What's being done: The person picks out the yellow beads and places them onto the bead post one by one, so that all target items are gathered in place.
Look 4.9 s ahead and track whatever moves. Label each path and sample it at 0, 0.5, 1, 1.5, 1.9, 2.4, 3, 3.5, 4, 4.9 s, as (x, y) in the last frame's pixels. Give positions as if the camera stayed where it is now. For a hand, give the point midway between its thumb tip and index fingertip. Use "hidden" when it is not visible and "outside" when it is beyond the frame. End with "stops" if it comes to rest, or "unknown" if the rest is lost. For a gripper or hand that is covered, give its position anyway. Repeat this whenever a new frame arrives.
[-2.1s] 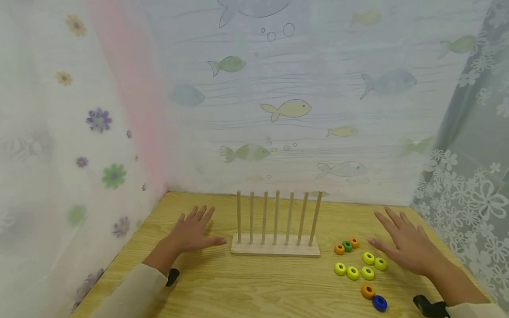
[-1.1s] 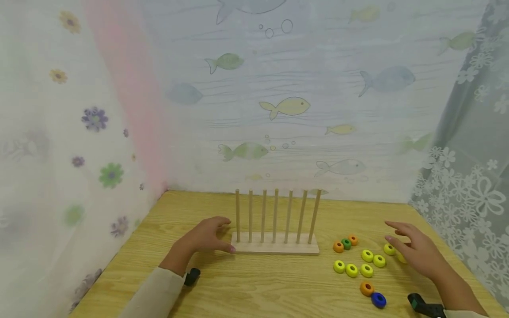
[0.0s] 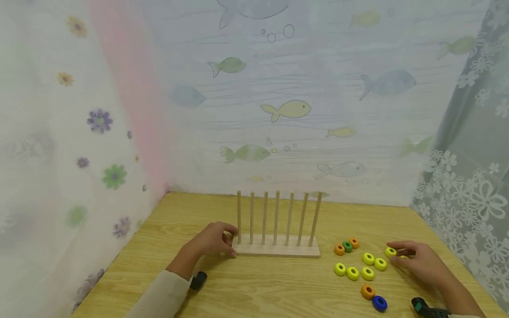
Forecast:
yellow bead: (391, 253) (389, 251) (385, 244) (376, 233) (368, 224) (357, 214) (347, 203) (339, 194) (331, 186) (305, 183)
right hand: (384, 250) (383, 250) (379, 244) (369, 233) (362, 224) (352, 214) (342, 204) (335, 196) (328, 187) (301, 184)

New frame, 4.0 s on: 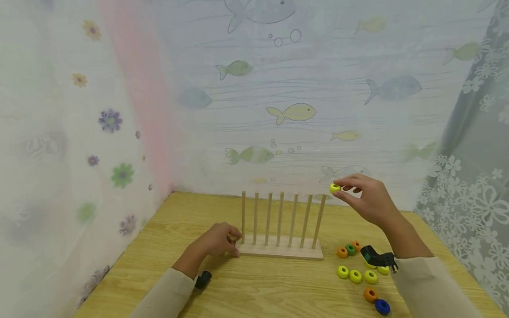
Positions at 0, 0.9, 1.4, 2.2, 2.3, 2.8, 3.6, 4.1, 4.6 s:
yellow bead: (335, 188) (309, 184) (290, 186) (263, 188) (261, 188) (249, 191) (243, 191) stops
right hand: (332, 189) (305, 186) (286, 188) (262, 189) (259, 189) (247, 191) (241, 193) stops

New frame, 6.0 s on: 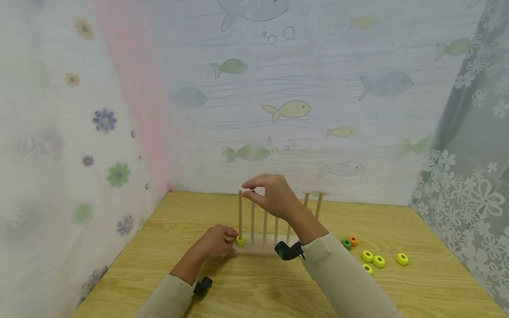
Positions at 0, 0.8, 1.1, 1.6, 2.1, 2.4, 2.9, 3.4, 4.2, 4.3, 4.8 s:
right hand: (240, 191) (256, 191) (265, 193) (283, 203) (306, 212) (324, 217) (354, 218) (380, 221) (394, 246) (394, 248) (395, 252)

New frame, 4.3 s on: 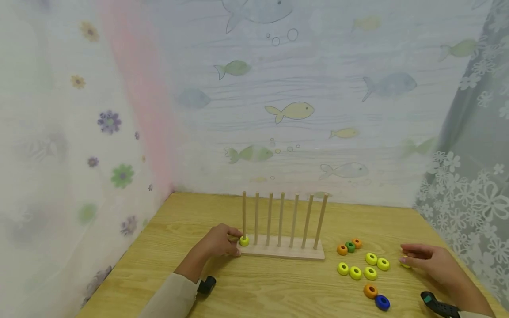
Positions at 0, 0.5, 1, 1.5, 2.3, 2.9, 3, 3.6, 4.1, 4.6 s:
yellow bead: (406, 261) (406, 261) (407, 261) (408, 259) (407, 254) (400, 245) (399, 244) (391, 239) (388, 234) (380, 226)
right hand: (398, 250) (399, 254) (400, 258) (400, 256) (399, 251) (395, 244) (394, 243) (386, 240) (382, 235) (376, 226)

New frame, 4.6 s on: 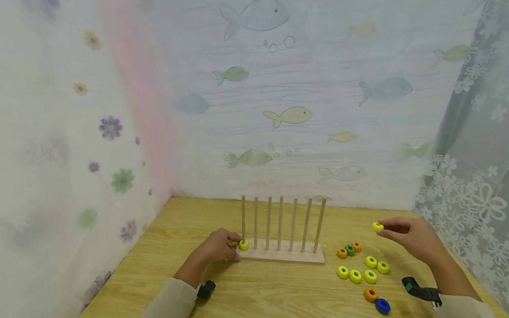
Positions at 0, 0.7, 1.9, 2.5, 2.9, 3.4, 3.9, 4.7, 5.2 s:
yellow bead: (378, 227) (368, 214) (348, 207) (341, 202) (336, 198) (328, 194) (325, 189) (311, 188) (303, 187)
right hand: (375, 228) (366, 215) (345, 210) (339, 205) (335, 202) (326, 197) (323, 193) (309, 191) (302, 191)

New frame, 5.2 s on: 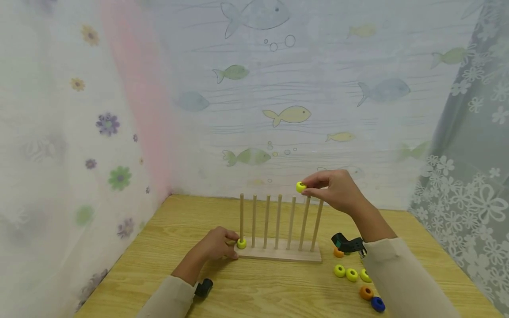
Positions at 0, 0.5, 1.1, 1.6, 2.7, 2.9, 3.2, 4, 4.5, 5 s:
yellow bead: (301, 186) (293, 186) (280, 185) (271, 186) (252, 189) (250, 189) (246, 190) (243, 192) stops
right hand: (299, 190) (291, 190) (279, 188) (270, 189) (252, 192) (250, 192) (247, 193) (244, 194) stops

